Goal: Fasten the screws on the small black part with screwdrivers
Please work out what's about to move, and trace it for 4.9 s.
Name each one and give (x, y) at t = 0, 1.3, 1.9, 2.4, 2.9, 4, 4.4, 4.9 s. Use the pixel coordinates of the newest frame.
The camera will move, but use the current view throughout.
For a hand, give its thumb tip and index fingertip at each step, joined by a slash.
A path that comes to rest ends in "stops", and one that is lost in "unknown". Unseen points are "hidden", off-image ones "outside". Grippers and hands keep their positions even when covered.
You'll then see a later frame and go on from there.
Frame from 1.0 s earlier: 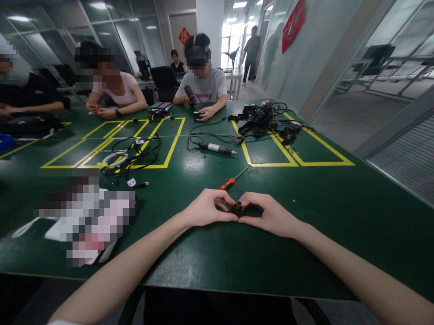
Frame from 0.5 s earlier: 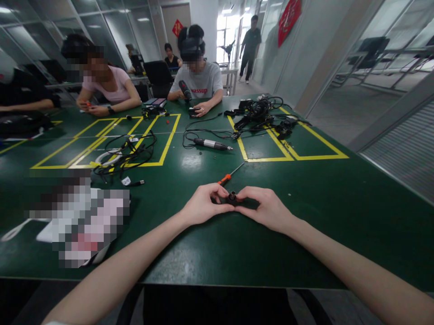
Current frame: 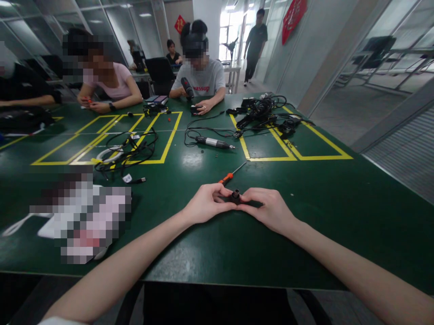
orange and black screwdriver: (229, 177) (247, 155) (247, 160) (250, 161) (254, 165) stops
right hand: (236, 203)/(240, 207) (239, 160)/(238, 129) (238, 168)/(239, 145) (241, 171)/(245, 148) (242, 172)/(249, 154) (251, 144)/(252, 162) (255, 146)/(253, 164) (257, 149)/(253, 166)

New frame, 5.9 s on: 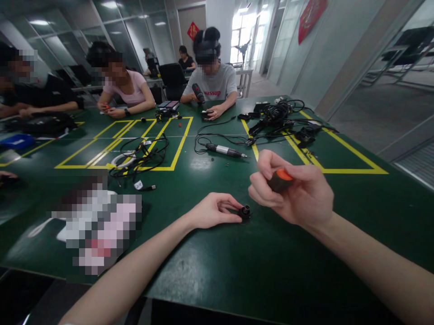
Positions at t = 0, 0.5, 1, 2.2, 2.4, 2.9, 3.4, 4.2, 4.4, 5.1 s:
orange and black screwdriver: (275, 184) (279, 187) (278, 187) (282, 186) (281, 186) (281, 188) (282, 189) (281, 187) (284, 191) (278, 188)
small black part: (243, 213) (243, 218) (244, 223) (242, 213) stops
left hand: (244, 225)/(244, 212) (243, 229)/(246, 210) (243, 231)/(245, 221) (242, 224)/(246, 209) (246, 225)/(246, 210) (245, 229)/(249, 206) (245, 224)/(245, 210) stops
right hand: (280, 164)/(275, 183) (283, 171)/(274, 191) (281, 172)/(274, 194) (277, 166)/(281, 198) (286, 167)/(276, 186) (286, 163)/(279, 189) (278, 165)/(274, 196) (276, 174)/(278, 198) (280, 173)/(279, 205) (280, 174)/(276, 187)

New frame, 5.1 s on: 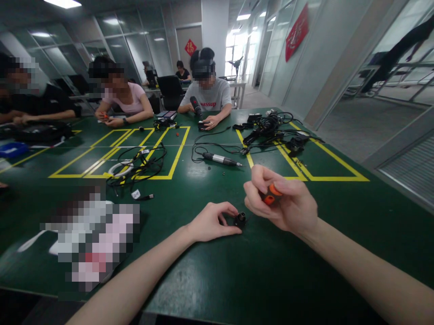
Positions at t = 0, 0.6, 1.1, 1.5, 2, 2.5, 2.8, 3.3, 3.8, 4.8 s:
orange and black screwdriver: (270, 196) (273, 198) (274, 185) (269, 190) (271, 192) (267, 192) (270, 189) (269, 188) (275, 189) (271, 188)
left hand: (244, 236)/(240, 218) (242, 231)/(243, 218) stops
right hand: (271, 183)/(268, 195) (264, 183)/(268, 206) (268, 171)/(273, 195) (269, 173)/(270, 187) (270, 176)/(269, 194) (271, 175)/(263, 191) (269, 164)/(267, 200) (267, 160)/(265, 198) (265, 164)/(271, 197) (263, 167)/(270, 196)

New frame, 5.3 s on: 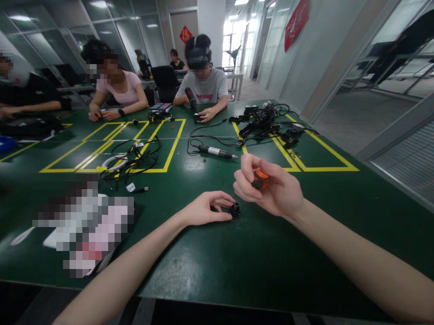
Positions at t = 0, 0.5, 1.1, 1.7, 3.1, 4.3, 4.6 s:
orange and black screwdriver: (258, 181) (257, 185) (256, 181) (258, 179) (254, 193) (252, 188) (252, 188)
left hand: (233, 220)/(238, 205) (234, 222)/(239, 207) (235, 223)/(235, 208) (240, 223)/(232, 209) stops
right hand: (256, 159)/(258, 184) (257, 165)/(254, 182) (254, 164)/(254, 180) (239, 178)/(243, 182) (239, 207)/(242, 202) (242, 206)/(244, 200) (238, 204)/(244, 200)

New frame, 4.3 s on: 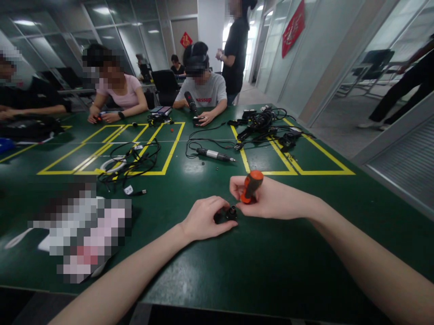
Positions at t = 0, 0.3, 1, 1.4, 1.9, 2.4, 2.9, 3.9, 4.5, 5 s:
left hand: (236, 224)/(228, 213) (236, 225)/(227, 213) (236, 225)/(229, 213) (235, 223)/(228, 216) (235, 225)/(232, 209) (233, 229)/(233, 203) (231, 229)/(234, 210) (231, 225)/(230, 211) stops

